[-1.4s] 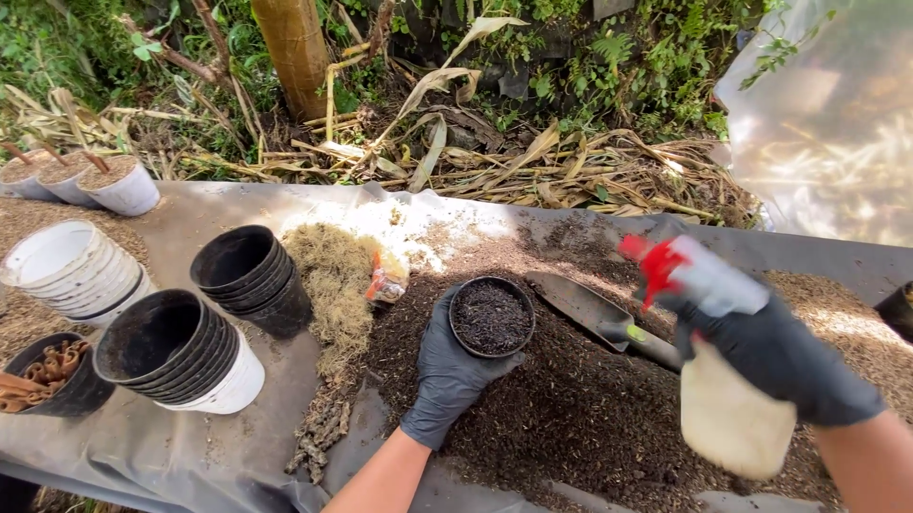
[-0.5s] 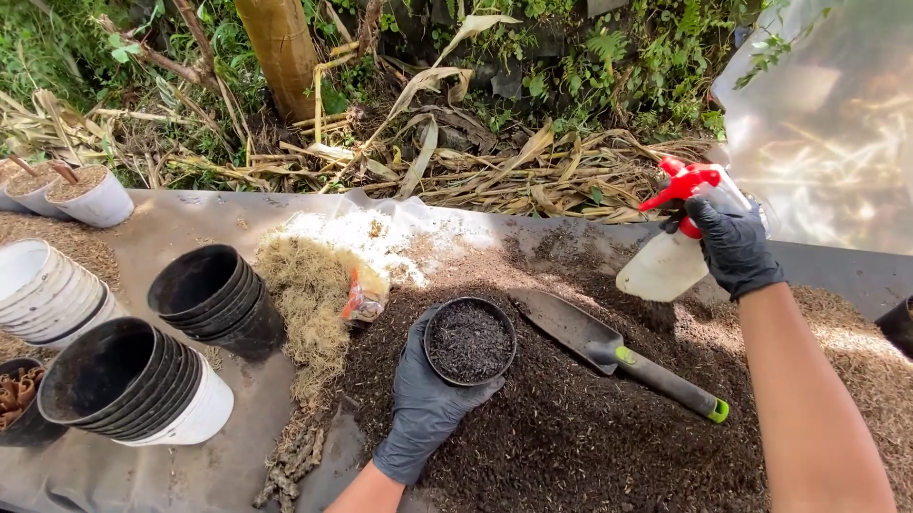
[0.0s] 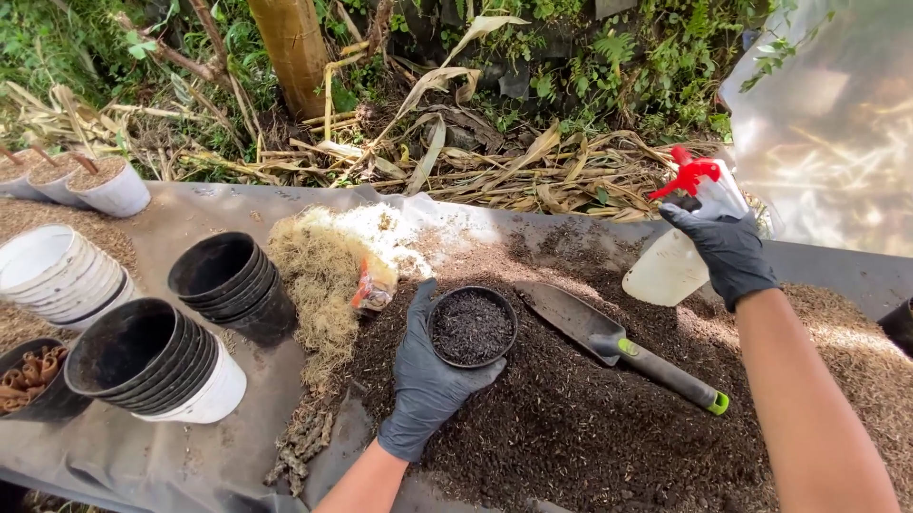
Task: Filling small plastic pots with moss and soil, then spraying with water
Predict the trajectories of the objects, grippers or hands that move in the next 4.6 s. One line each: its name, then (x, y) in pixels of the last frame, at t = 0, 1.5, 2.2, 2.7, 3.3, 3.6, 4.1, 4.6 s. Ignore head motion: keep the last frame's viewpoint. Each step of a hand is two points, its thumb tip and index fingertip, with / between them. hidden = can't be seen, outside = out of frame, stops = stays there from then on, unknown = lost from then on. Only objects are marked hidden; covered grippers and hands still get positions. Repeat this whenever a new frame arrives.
small black pot filled with soil: (472, 328) (427, 205) stops
metal trowel with gray and green handle: (613, 342) (613, 342) (611, 346) (659, 355) (639, 334) (634, 271) (557, 275) (655, 342)
left hand: (501, 360)/(430, 281) (455, 216)/(386, 187) (489, 333)/(443, 275) (523, 432)/(458, 298) (513, 404)/(519, 317) (475, 329)/(483, 276) (454, 291)/(456, 254) (483, 333)/(452, 281)
right hand: (672, 202)/(695, 182) (710, 376)/(696, 371) (652, 376)/(653, 369) (703, 387)/(698, 353) (665, 373)/(656, 338) (647, 298)/(649, 284) (574, 294)/(571, 283) (680, 392)/(680, 360)

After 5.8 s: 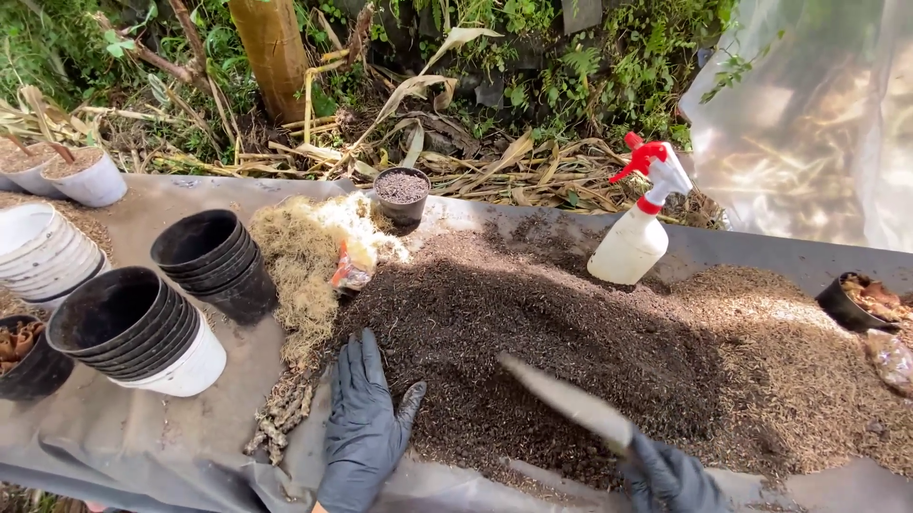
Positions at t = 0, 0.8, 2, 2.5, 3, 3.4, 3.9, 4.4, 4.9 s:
metal trowel with gray and green handle: (611, 430) (659, 354) (616, 454) (571, 378) (623, 310) (588, 312) (642, 348) stops
small orange and clear plastic packet: (352, 268) (352, 268) (352, 268) (352, 268) (352, 268) (352, 268) (352, 268) (354, 274) (372, 257)
left hand: (422, 385)/(367, 334) (406, 377)/(382, 326) (462, 291)/(455, 277) (445, 278)/(449, 267) (479, 315)/(467, 259) (446, 320)/(453, 275) (439, 377)/(359, 313) (361, 297)/(325, 285) (356, 269)/(352, 261)
right hand: (628, 460)/(652, 443) (659, 401)/(669, 352) (604, 444)/(522, 417) (601, 392)/(601, 365) (646, 345)/(639, 303) (617, 338)/(610, 300) (661, 385)/(665, 348) (657, 385)/(659, 347) (655, 389)/(659, 349)

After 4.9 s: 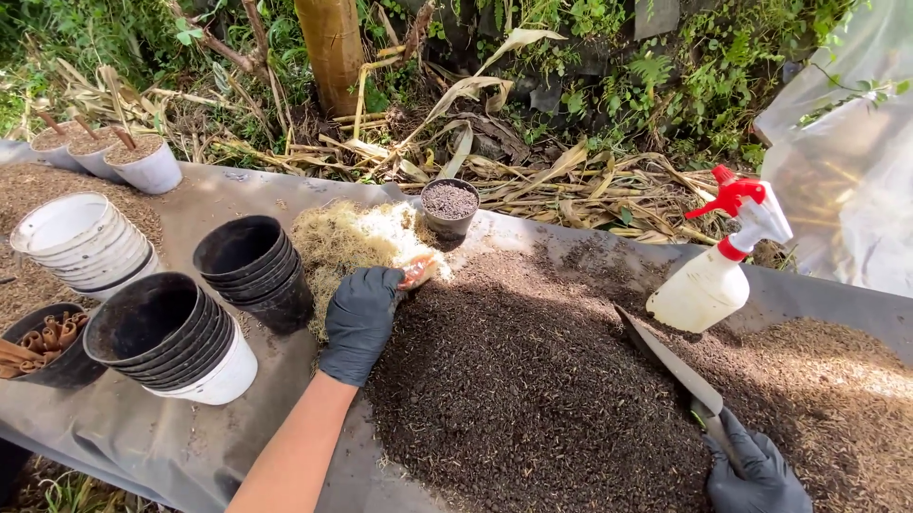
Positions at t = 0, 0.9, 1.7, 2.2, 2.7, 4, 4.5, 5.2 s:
metal trowel with gray and green handle: (703, 402) (704, 405) (707, 404) (705, 403) (708, 407) (652, 413) (763, 455) (739, 456)
left hand: (395, 282)/(391, 273) (372, 289)/(379, 281) (406, 320)/(400, 312) (420, 312)/(394, 325) (549, 271)/(504, 293) (504, 413)/(494, 336) (466, 399)/(485, 363) (484, 391)/(473, 327)
right hand: (718, 455)/(728, 410) (726, 457)/(729, 406) (722, 457)/(729, 404) (719, 454)/(722, 404) (720, 451)/(725, 411) (734, 437)/(682, 394) (794, 490)/(790, 444) (772, 488)/(763, 452)

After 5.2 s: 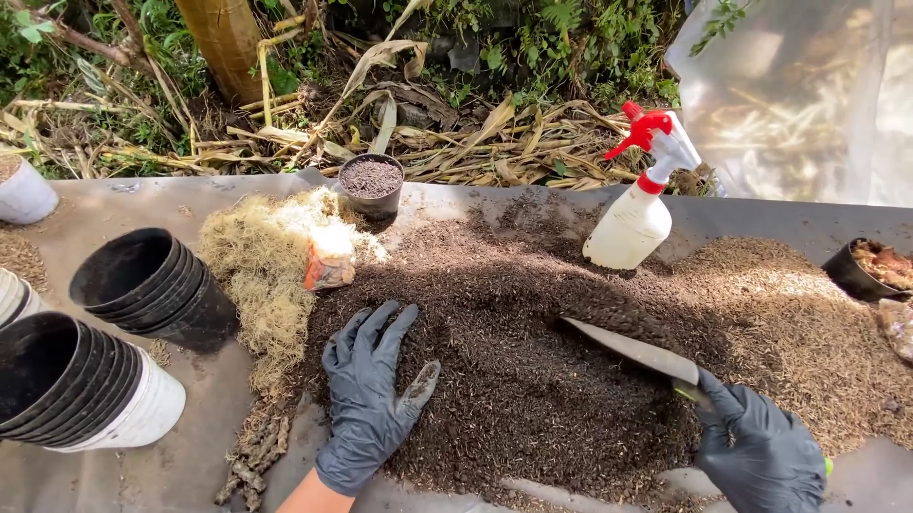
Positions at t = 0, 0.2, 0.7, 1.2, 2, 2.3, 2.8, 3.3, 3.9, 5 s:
metal trowel with gray and green handle: (679, 376) (690, 375) (748, 338) (702, 364) (588, 333) (579, 249) (510, 247) (589, 266) (610, 356) (562, 428)
left hand: (434, 368)/(412, 307) (432, 365)/(408, 307) (427, 364)/(415, 314) (422, 360)/(412, 315) (396, 368)/(383, 307) (397, 369)/(385, 307) (393, 367)/(379, 305) (397, 342)/(391, 296) (430, 364)/(432, 328) (399, 387)/(363, 325)
right hand: (709, 398)/(698, 368) (722, 412)/(709, 363) (768, 366)/(767, 336) (711, 396)/(717, 362) (644, 344)/(598, 319) (592, 269)/(586, 246) (527, 258)/(519, 247) (610, 296)/(601, 260) (621, 390)/(623, 368) (601, 429)/(580, 396)

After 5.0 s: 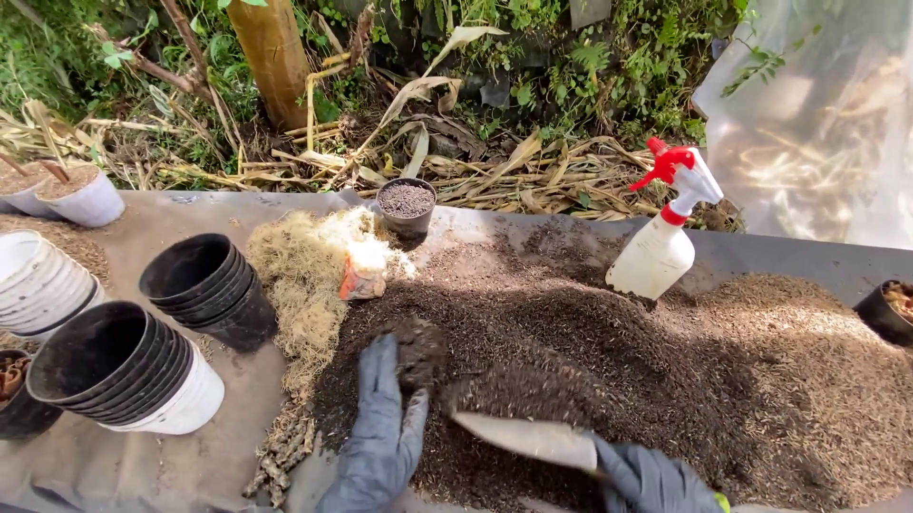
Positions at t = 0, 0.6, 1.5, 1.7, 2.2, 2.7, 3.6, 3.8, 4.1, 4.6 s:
metal trowel with gray and green handle: (579, 450) (580, 444) (702, 488) outside (617, 377) (521, 490) (575, 493) (561, 435) (591, 327) (583, 333)
left hand: (422, 397)/(392, 335) (371, 311)/(387, 290) (441, 352)/(442, 307) (437, 349)/(439, 307) (412, 340)/(430, 308) (323, 328)/(357, 290) (361, 324)/(394, 296) (366, 325)/(396, 298) (401, 324)/(407, 289) (491, 331)/(491, 281)
right hand: (618, 455)/(598, 419) (594, 460)/(596, 492) outside outside/(685, 488) (636, 386)/(624, 363) (541, 500)/(536, 465) (602, 512)/(591, 465) (592, 444)/(574, 411) (603, 338)/(612, 347) (610, 350)/(593, 319)

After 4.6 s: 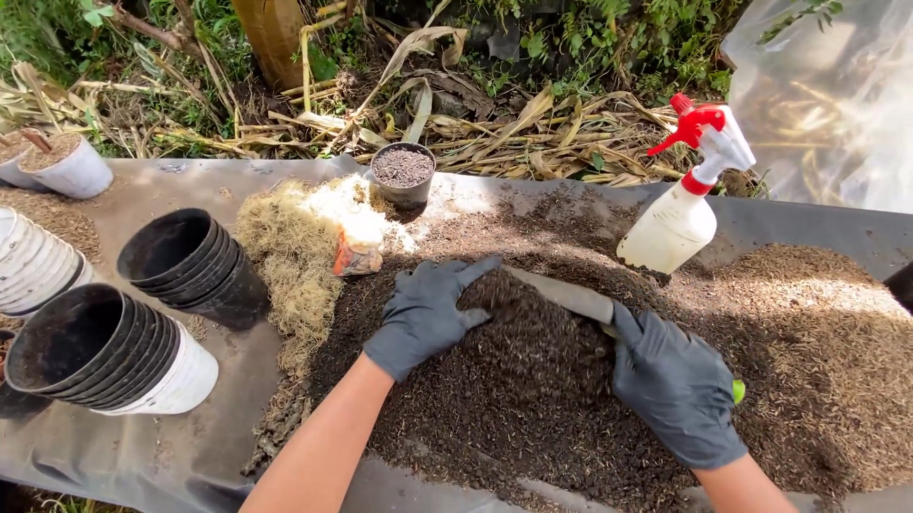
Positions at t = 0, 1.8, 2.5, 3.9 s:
metal trowel with gray and green handle: (601, 312) (647, 365) (689, 371) (631, 386)
left hand: (502, 311)/(501, 255) (472, 316)/(456, 289) (438, 305)/(457, 279) (494, 295)/(521, 279)
right hand: (628, 330)/(611, 298) (687, 383)/(679, 375) (709, 412)/(701, 383) (638, 409)/(639, 369)

